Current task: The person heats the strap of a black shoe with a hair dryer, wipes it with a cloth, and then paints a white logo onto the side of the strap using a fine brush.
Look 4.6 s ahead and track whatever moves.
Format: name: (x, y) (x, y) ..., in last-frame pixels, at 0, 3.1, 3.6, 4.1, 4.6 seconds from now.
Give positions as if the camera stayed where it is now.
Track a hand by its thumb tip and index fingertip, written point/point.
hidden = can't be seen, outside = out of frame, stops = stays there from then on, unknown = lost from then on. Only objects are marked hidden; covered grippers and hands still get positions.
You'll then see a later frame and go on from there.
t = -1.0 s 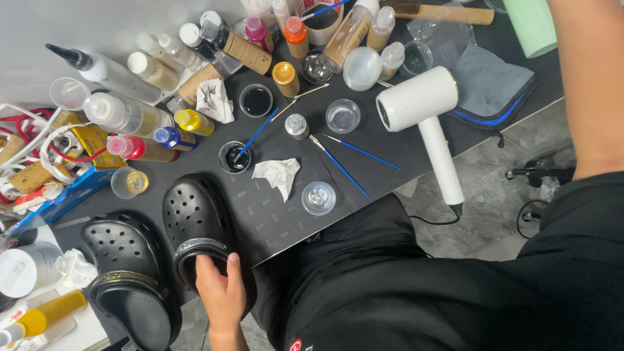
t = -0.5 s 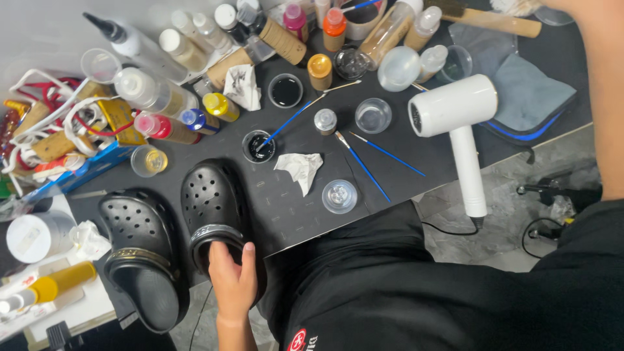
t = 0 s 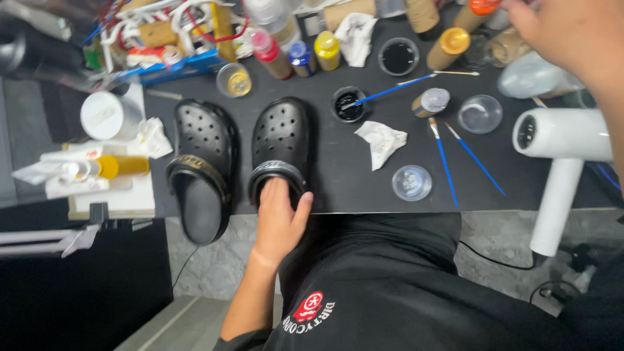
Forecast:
black clog with silver-painted strap: (281, 164) (280, 185) stops
fine blue paintbrush: hidden hidden hidden (169, 189) (312, 332)
right hand: (494, 15)/(505, 4) (435, 211)/(437, 219) (418, 221)/(420, 224) (384, 266)/(388, 267) (347, 298)/(346, 262)

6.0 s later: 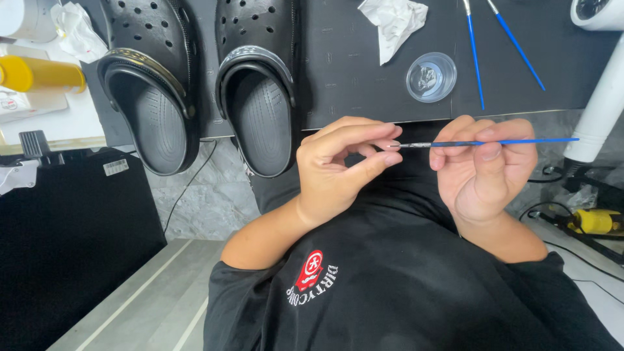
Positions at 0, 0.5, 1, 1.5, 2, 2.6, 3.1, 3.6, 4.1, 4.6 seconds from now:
fine blue paintbrush: (486, 142) (491, 143) (550, 120) (535, 87) (528, 84) (525, 85) (526, 90) stops
small clear cup of silver paint: (431, 77) (431, 77) (431, 77) (443, 82) (450, 85) (454, 86) stops
left hand: (393, 155)/(389, 125) (392, 156)/(390, 146) (380, 150)/(364, 144) (443, 91)/(438, 34) (436, 86)/(436, 35) (439, 85)/(442, 37) stops
right hand: (489, 146)/(479, 143) (494, 147)/(483, 144) (558, 116)/(559, 111) (493, 73)/(499, 70) (482, 68)/(489, 68) (480, 74)/(489, 70) stops

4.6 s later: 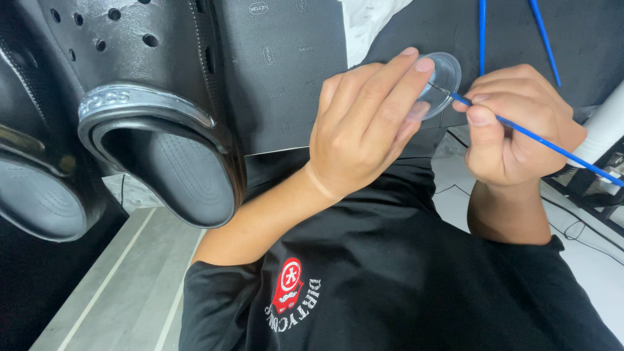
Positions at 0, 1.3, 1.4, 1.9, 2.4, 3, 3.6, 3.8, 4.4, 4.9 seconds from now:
fine blue paintbrush: (527, 134) (517, 137) (517, 136) (516, 137) (508, 141) (517, 136) (525, 136) (522, 106) (428, 135) (391, 146)
small clear cup of silver paint: (433, 84) (436, 81) (436, 80) (435, 81) (433, 82) (432, 83) (432, 80) (421, 73) (403, 30) (403, 30)
left hand: (413, 105)/(423, 63) (414, 104)/(424, 59) (415, 104)/(424, 59) (412, 107)/(424, 57) (413, 107)/(421, 60) (411, 107)/(419, 59) (413, 109)/(420, 61) (401, 133)/(400, 84) outside outside
right hand: (464, 102)/(478, 98) (447, 102)/(462, 96) (448, 102)/(461, 97) (448, 105)/(460, 97) (444, 106)/(458, 99) (455, 103)/(468, 98) (464, 106)/(474, 100) (541, 103)/(516, 104) (462, 131)/(433, 133) (411, 142)/(390, 144)

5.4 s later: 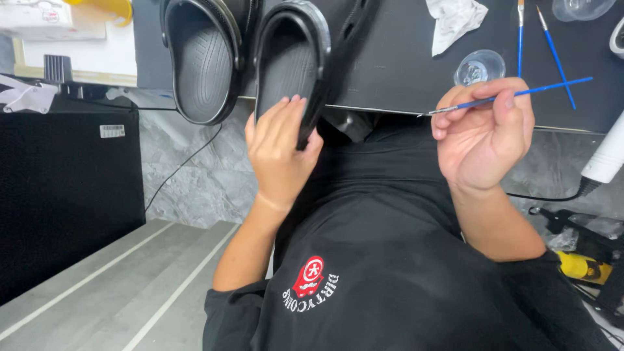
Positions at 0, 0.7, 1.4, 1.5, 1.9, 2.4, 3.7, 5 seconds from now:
black clog with silver-painted strap: (302, 49) (307, 104) (382, 111) (385, 107) (382, 108) (386, 102) (400, 86) (399, 79)
fine blue paintbrush: (507, 96) (545, 90) outside (617, 59) (597, 48) (582, 50) (447, 81) (473, 113)
left hand: (309, 131)/(299, 100) (261, 172)/(256, 138) (310, 114)/(331, 80) (315, 105)/(337, 70) (329, 101)/(346, 63) (334, 93)/(348, 56) (354, 121)/(357, 62) (353, 107)/(362, 52)
right hand: (517, 91)/(481, 107) (486, 88)/(535, 71) (602, 49)/(596, 33) (609, 45)/(569, 41) (553, 32)/(539, 44) (535, 30)/(531, 42) (439, 76)/(422, 73) (434, 107)/(438, 95)

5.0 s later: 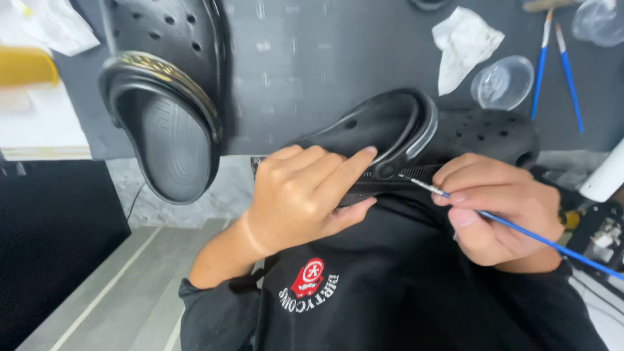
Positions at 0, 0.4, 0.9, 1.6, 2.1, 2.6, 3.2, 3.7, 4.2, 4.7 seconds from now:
fine blue paintbrush: (507, 224) (520, 219) (518, 219) (529, 216) (534, 212) (522, 222) (519, 222) (521, 221) (527, 229) (492, 220)
right hand: (460, 208)/(463, 196) (452, 194)/(456, 187) (455, 191)/(456, 184) (462, 190)/(468, 185) (464, 187)/(471, 179) (456, 191)/(465, 184) (457, 192)/(465, 184) (459, 194)/(467, 187) (463, 199)/(469, 189) (436, 193)/(446, 182)

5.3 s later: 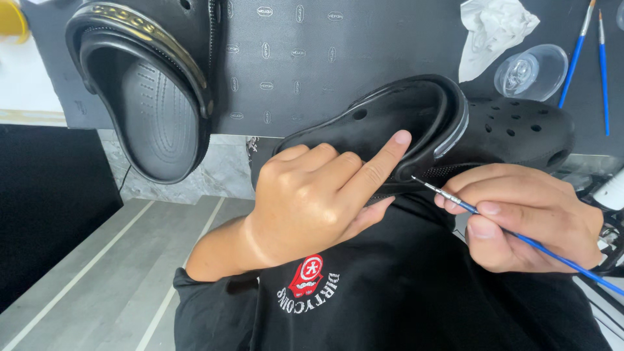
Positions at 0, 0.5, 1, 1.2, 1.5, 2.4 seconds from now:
fine blue paintbrush: (517, 235) (509, 235) (510, 236) (509, 236) (506, 235) (501, 235)
right hand: (468, 214)/(482, 196) (457, 211)/(477, 195) (458, 210)/(479, 195) (455, 208)/(478, 194) (451, 208)/(476, 193) (445, 211)/(467, 197)

